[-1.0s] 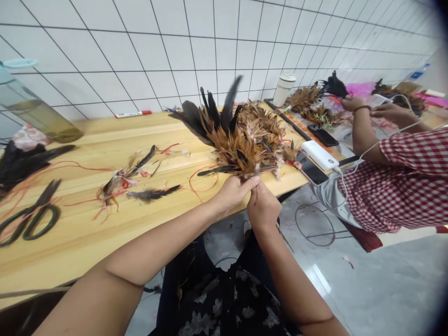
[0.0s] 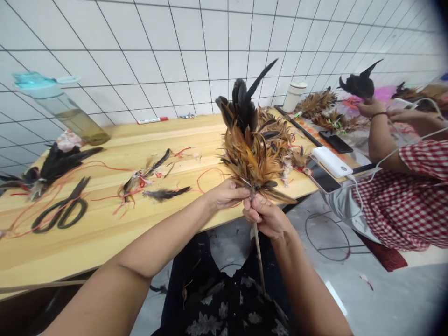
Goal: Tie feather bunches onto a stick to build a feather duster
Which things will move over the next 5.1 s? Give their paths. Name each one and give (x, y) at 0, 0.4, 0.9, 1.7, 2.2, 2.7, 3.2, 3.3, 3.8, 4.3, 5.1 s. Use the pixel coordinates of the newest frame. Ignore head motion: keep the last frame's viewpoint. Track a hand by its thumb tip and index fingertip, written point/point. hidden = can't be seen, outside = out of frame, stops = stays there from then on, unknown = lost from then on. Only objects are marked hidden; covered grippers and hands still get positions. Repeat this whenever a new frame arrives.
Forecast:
feather duster on a stick: (251, 154) (277, 153) (307, 155) (261, 156) (248, 160) (244, 158) (242, 157) (242, 157) (253, 155) (259, 154) (255, 157)
red binding string: (200, 175) (212, 170) (205, 212) (205, 212) (205, 212) (205, 212) (205, 212) (205, 212) (205, 212) (201, 166) (201, 184)
left hand: (250, 193)/(247, 205) (257, 183)/(256, 189) (251, 178)/(253, 185) (252, 181)/(258, 189) (250, 185)/(255, 192) (252, 183)/(254, 191) (256, 191)/(257, 196) (257, 192)/(257, 197) (251, 170)/(253, 159) (263, 184)/(248, 187) (259, 187)/(248, 192)
right hand: (253, 199)/(247, 208) (266, 182)/(262, 184) (291, 182)/(287, 187) (259, 183)/(262, 193) (251, 189)/(248, 198) (253, 191)/(250, 205) (258, 197)/(259, 221) (255, 198)/(256, 220) (255, 191)/(250, 202) (257, 186)/(258, 197) (253, 193)/(254, 206)

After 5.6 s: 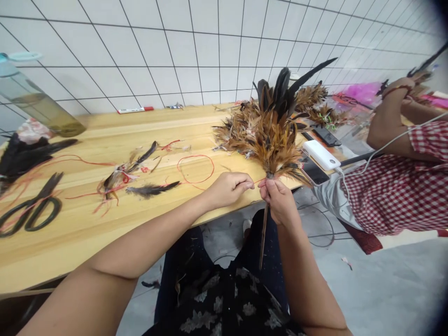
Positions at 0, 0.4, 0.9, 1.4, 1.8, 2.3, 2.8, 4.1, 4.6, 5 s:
feather duster on a stick: (276, 142) (257, 147) (229, 195) (290, 128) (284, 139) (264, 137) (262, 139) (255, 157) (265, 148) (250, 147)
red binding string: (196, 179) (203, 170) (247, 175) (204, 170) (198, 166) (195, 162) (193, 161) (196, 164) (195, 163) (192, 165)
left hand: (251, 186)/(252, 191) (251, 189)/(246, 192) (243, 150)/(242, 153) (244, 188)/(240, 192) (242, 194)/(240, 196) (259, 205)/(267, 188) (259, 180)/(258, 199) (260, 198)/(259, 208) (261, 192)/(253, 198) (266, 184)/(260, 182)
right hand: (266, 178)/(261, 185) (268, 183)/(265, 185) (271, 197)/(266, 202) (282, 178)/(277, 194) (275, 170)/(266, 176) (263, 186)/(260, 204) (264, 190)/(256, 205) (266, 200)/(255, 213) (260, 189)/(259, 206) (258, 182)/(256, 186)

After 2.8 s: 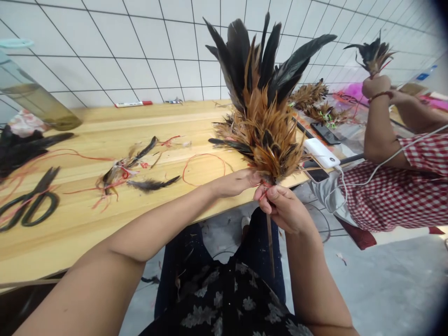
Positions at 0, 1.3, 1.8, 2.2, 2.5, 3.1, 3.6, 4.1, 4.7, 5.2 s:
feather duster on a stick: (266, 135) (259, 153) (269, 144) (252, 143) (237, 149) (251, 157) (259, 146) (247, 148) (246, 151) (262, 142)
red binding string: (196, 157) (200, 160) (199, 159) (195, 161) (184, 174) (187, 175) (187, 172) (189, 172) (190, 169) (194, 164)
left hand: (263, 177)/(261, 195) (264, 194)/(262, 204) (265, 188)/(256, 195) (268, 181)/(262, 179) (257, 179)/(255, 179) (261, 206)/(237, 209) (260, 181)/(254, 183) (257, 178)/(252, 181) (258, 181)/(246, 192) (249, 179)/(246, 183)
right hand: (268, 186)/(259, 201) (270, 196)/(258, 210) (264, 185)/(262, 202) (260, 179)/(257, 183) (257, 184)/(253, 186) (261, 204)/(258, 219) (261, 180)/(258, 190) (250, 185)/(248, 192) (257, 185)/(249, 196) (259, 172)/(260, 185)

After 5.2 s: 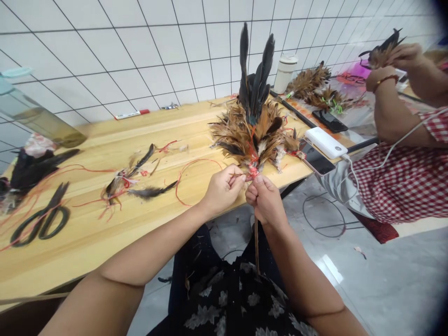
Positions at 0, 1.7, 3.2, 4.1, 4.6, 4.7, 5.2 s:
feather duster on a stick: (253, 138) hidden hidden (292, 143) (246, 159) (244, 167) (231, 215)
red binding string: (186, 168) (207, 223) (207, 223) (225, 224) (188, 179) (187, 178) (258, 183)
left hand: (244, 178)/(241, 183) (269, 174)/(272, 179) (266, 161)/(265, 149) (279, 188)/(280, 189) (273, 180)/(273, 182) (270, 172)/(267, 175) (257, 159)/(253, 163)

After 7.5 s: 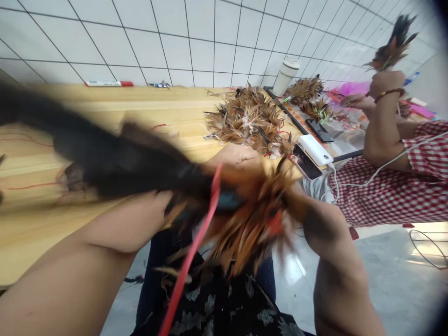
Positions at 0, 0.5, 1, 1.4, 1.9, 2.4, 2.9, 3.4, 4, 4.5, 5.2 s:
feather duster on a stick: (234, 205) (401, 141) (390, 145) (311, 144) (298, 147) (289, 154) (263, 157) (233, 159) (231, 164) (252, 160) (286, 148)
red binding string: hidden (261, 153) (251, 203) (203, 161) (213, 160) (211, 162) (202, 161) (185, 157) (184, 155) (190, 159) (205, 156)
right hand: (291, 207)/(279, 208) (364, 172)/(362, 192) (351, 186)/(341, 201) (298, 179)/(292, 194) unknown

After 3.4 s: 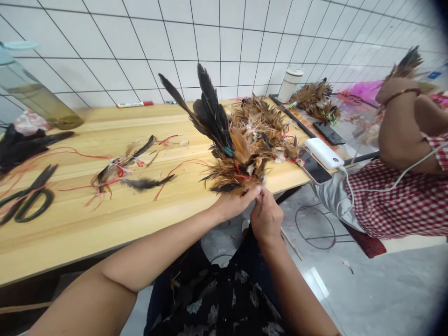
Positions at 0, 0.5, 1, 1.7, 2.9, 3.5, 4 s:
feather duster on a stick: (234, 163) (231, 167) (250, 163) (284, 151) (348, 161) (332, 161) (274, 147)
red binding string: (190, 161) (189, 160) (193, 163) (207, 160) (245, 199) stops
small brown feather bunch: hidden hidden hidden hidden hidden (272, 143) (274, 178)
left hand: (259, 188)/(261, 193) (258, 201)/(252, 208) (262, 204)/(255, 206) (273, 188)/(270, 193) (289, 163)/(294, 165) (269, 143)/(270, 141) (268, 175)/(271, 178)
right hand: (257, 195)/(254, 188) (264, 204)/(250, 211) (267, 214)/(255, 228) (281, 183)/(276, 193) (336, 193)/(331, 210) (323, 192)/(318, 205) (267, 184)/(272, 196)

